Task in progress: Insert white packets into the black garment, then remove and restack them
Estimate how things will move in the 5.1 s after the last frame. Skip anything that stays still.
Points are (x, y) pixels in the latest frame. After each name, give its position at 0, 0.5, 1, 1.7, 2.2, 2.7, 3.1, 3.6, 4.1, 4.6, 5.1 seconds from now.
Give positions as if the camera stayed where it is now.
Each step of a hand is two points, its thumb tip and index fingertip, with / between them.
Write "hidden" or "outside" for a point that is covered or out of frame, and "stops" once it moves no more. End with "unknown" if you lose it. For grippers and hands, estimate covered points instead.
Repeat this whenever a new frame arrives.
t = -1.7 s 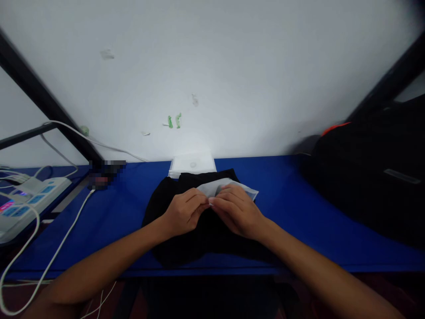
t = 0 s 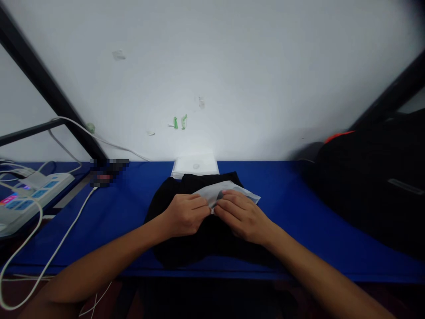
white translucent packet: (223, 191) (220, 191) (220, 190) (220, 190) (213, 185) (211, 187) (220, 174) (243, 162) stops
black garment: (211, 233) (211, 233) (211, 233) (211, 233) (211, 233) (211, 233) (211, 233) (211, 233) (202, 222) (205, 200) (208, 198)
left hand: (207, 208)/(206, 218) (211, 206)/(210, 209) (208, 205)/(212, 207) (209, 204)/(211, 208) (194, 187)/(198, 190) (187, 184)/(190, 188) (179, 211)/(183, 208) (166, 247)/(172, 242) (158, 227)/(161, 229) (178, 183)/(178, 179) (180, 189)/(182, 187)
right hand: (223, 213)/(212, 214) (221, 208)/(214, 205) (220, 210)/(213, 209) (217, 209)/(211, 207) (229, 198)/(224, 198) (234, 197)/(228, 186) (246, 178)/(230, 168) (254, 177)/(242, 171) (253, 248)/(249, 249) (236, 184)/(230, 177) (240, 181)/(235, 181)

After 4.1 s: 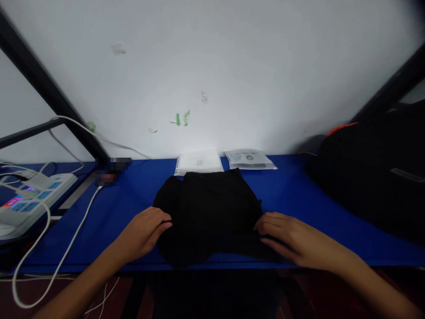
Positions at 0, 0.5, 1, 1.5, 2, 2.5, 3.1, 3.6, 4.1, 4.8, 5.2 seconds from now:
black garment: (212, 217) (211, 196) (215, 193) (212, 196) (209, 201) (204, 208) (196, 200) (210, 205) stops
left hand: (168, 223)/(171, 225) (183, 180)/(183, 176) (186, 186)/(188, 183) (176, 197)/(177, 192) (162, 203)/(164, 205) (167, 215)/(162, 207) (152, 177)/(140, 170) (187, 201)/(193, 193) (182, 185)/(181, 180) (180, 193)/(170, 191) (181, 193)/(172, 192)
right hand: (263, 240)/(258, 241) (241, 179)/(235, 173) (245, 176)/(241, 176) (252, 210)/(254, 213) (252, 207)/(248, 207) (249, 212)/(246, 212) (243, 227)/(232, 214) (243, 228)/(233, 214) (244, 227)/(234, 214) (245, 227)/(234, 213) (248, 223)/(237, 208)

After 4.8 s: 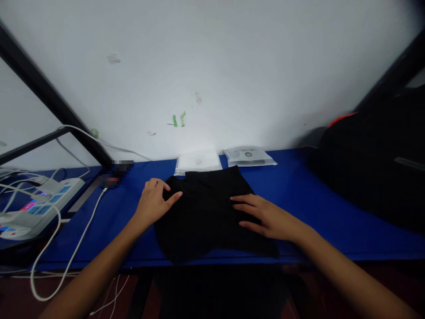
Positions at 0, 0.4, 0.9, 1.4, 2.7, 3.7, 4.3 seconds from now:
white translucent packet: (199, 161) (199, 161) (199, 161) (199, 161) (201, 161) (202, 178) (204, 178)
black garment: (205, 200) (207, 200) (222, 200) (220, 192) (221, 187) (214, 189) hidden
left hand: (179, 192)/(169, 191) (180, 192)/(171, 192) (209, 206)/(209, 193) (212, 197)/(212, 188) (190, 168)/(192, 170) (193, 204)/(212, 182) (197, 207)/(218, 182)
right hand: (243, 223)/(232, 210) (244, 219)/(234, 204) (246, 216)/(236, 204) (234, 210)/(225, 185) (235, 194)/(210, 185) (213, 198)/(203, 187) unknown

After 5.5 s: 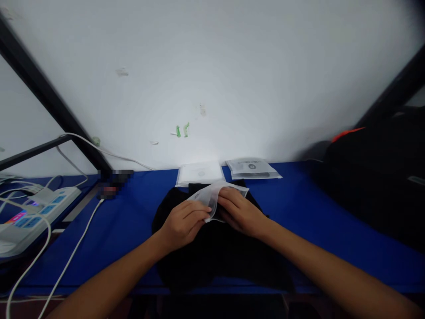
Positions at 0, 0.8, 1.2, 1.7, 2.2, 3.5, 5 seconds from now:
white translucent packet: (214, 198) (216, 195) (213, 192) (211, 204) (250, 162) (255, 162) (255, 162)
black garment: (216, 246) (216, 246) (216, 246) (216, 246) (216, 246) (215, 242) (213, 219)
left hand: (203, 217)/(211, 218) (204, 218)/(207, 227) (194, 209)/(198, 214) (200, 223)/(205, 224) (211, 229)/(213, 221) (169, 242)/(174, 243) (176, 202)/(176, 193)
right hand: (223, 209)/(210, 201) (216, 218)/(209, 218) (241, 185)/(228, 185) (233, 198)/(221, 193) (271, 176)/(259, 161) (274, 253)/(266, 250) (259, 228)/(251, 222)

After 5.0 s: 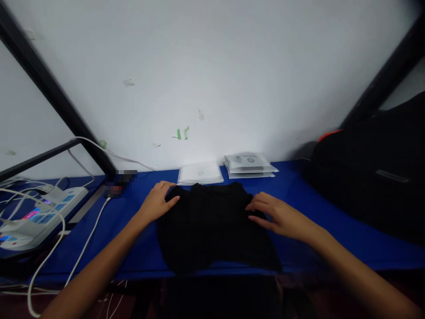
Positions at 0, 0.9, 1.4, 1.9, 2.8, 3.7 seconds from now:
black garment: (211, 207) (208, 211) (208, 211) (211, 205) (216, 208) (235, 204)
left hand: (179, 198)/(178, 190) (172, 215)/(169, 219) (170, 211)/(164, 210) (183, 183)/(169, 171) (186, 205)/(177, 206) (219, 210)/(224, 204)
right hand: (252, 217)/(245, 213) (244, 219)/(237, 216) (247, 220)/(240, 212) (244, 228)/(237, 220) (245, 228)/(238, 219) (246, 225)/(238, 206)

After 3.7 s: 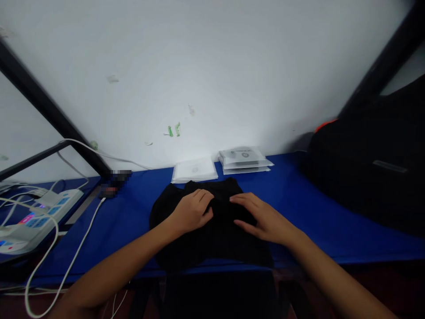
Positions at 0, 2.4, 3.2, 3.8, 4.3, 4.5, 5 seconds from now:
white translucent packet: (195, 170) (218, 208) (205, 211) (207, 205) (244, 153) stops
black garment: (221, 203) (221, 217) hidden hidden hidden hidden hidden
left hand: (211, 208)/(216, 202) (198, 226)/(212, 215) (187, 224)/(190, 229) (182, 228)/(182, 215) (172, 257)/(178, 243) (167, 249)/(180, 242) (167, 247)/(180, 242)
right hand: (237, 222)/(229, 203) (222, 218)/(214, 210) (227, 207)/(221, 208) (234, 200)/(213, 193) (258, 164)/(247, 153) (252, 163)/(245, 151) (235, 167)/(234, 153)

